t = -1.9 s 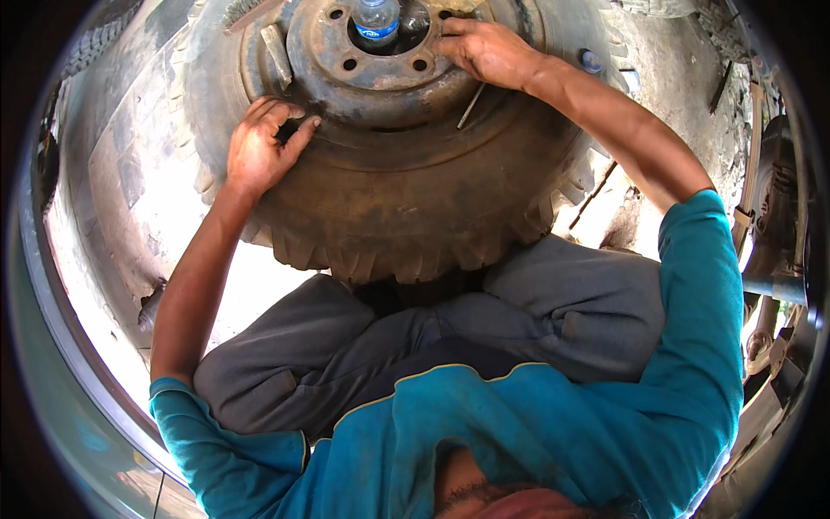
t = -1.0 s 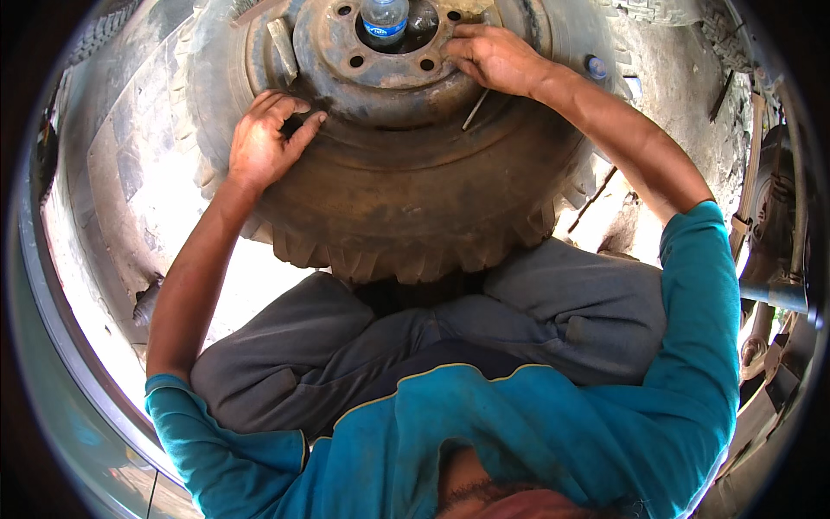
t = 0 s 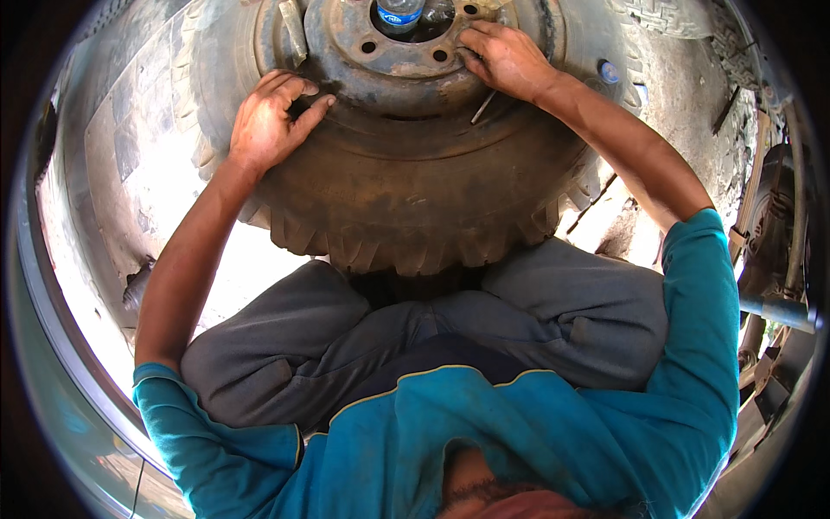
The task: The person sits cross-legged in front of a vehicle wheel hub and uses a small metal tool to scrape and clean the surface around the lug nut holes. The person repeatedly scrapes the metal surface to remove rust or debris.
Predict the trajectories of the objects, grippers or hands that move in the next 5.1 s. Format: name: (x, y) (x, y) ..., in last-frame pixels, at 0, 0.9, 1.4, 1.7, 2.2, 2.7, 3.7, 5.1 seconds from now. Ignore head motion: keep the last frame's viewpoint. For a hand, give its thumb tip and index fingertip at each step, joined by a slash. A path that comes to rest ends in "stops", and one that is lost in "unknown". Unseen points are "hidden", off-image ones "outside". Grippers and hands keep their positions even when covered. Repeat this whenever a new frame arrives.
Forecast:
small metal scraping tool: (459, 47) (461, 51) (461, 46) (460, 46) (463, 46) (464, 46) (463, 55) (438, 57)
right hand: (467, 55)/(461, 42) (467, 58)/(463, 42) (467, 56)/(465, 42) (470, 57)/(466, 42) (469, 58)/(466, 44) (472, 58)/(467, 43) (478, 57)/(457, 47) (455, 68)/(439, 55)

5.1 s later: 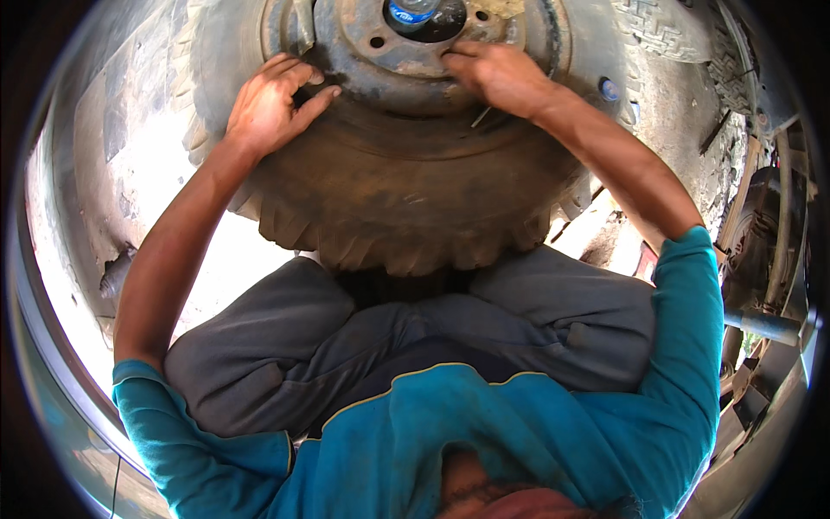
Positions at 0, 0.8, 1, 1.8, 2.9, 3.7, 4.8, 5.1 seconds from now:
small metal scraping tool: (444, 58) (464, 53) (465, 52) (609, 52) (481, 47) (478, 46) (480, 54) (481, 55)
left hand: (326, 88)/(309, 78) (323, 89)/(306, 80) (328, 90)/(308, 81) (336, 127)/(315, 84) (324, 126)/(313, 96) (324, 124)/(313, 93) stops
right hand: (459, 71)/(444, 57) (472, 63)/(468, 48) (473, 61)/(470, 48) (610, 72)/(595, 50) (482, 61)/(488, 57) (477, 61)/(481, 53) stops

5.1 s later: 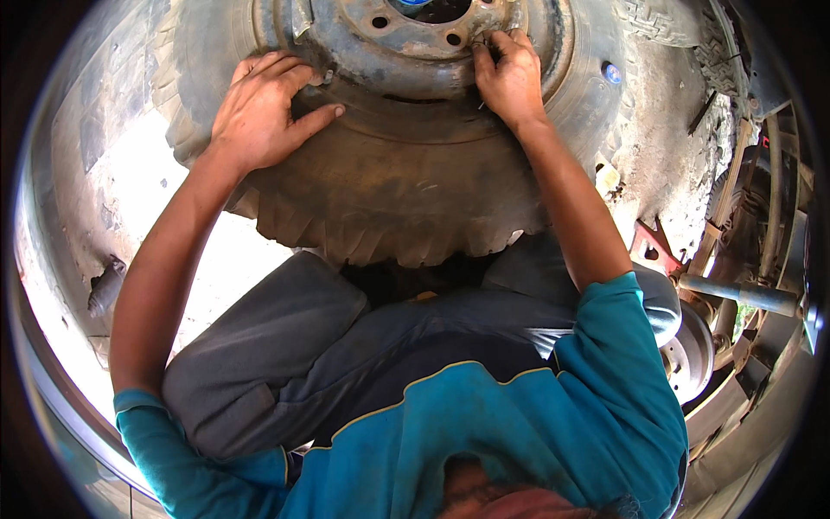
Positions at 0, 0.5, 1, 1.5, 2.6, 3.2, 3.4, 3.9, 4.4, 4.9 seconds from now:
left hand: (323, 107)/(308, 75) (327, 106)/(308, 74) (327, 106)/(308, 74) (326, 106)/(307, 74) (345, 100)/(348, 47) (350, 102)/(349, 45) (349, 101)/(348, 46) (347, 102)/(347, 46) (349, 101)/(345, 46) (342, 99)/(341, 48)

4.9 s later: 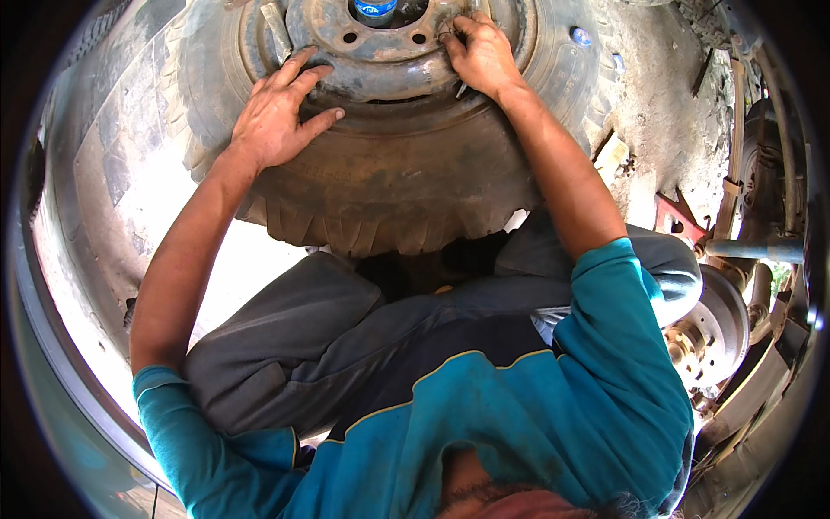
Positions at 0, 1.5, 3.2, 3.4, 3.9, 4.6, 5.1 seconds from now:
small metal scraping tool: (447, 29) (446, 33) (442, 43) (439, 45) (421, 40) stops
right hand: (444, 36)/(451, 24) (443, 40)/(448, 27) (443, 45)/(440, 35) (443, 46)/(438, 38) (425, 47)/(425, 37) (428, 47)/(430, 36) (425, 44)/(422, 34)

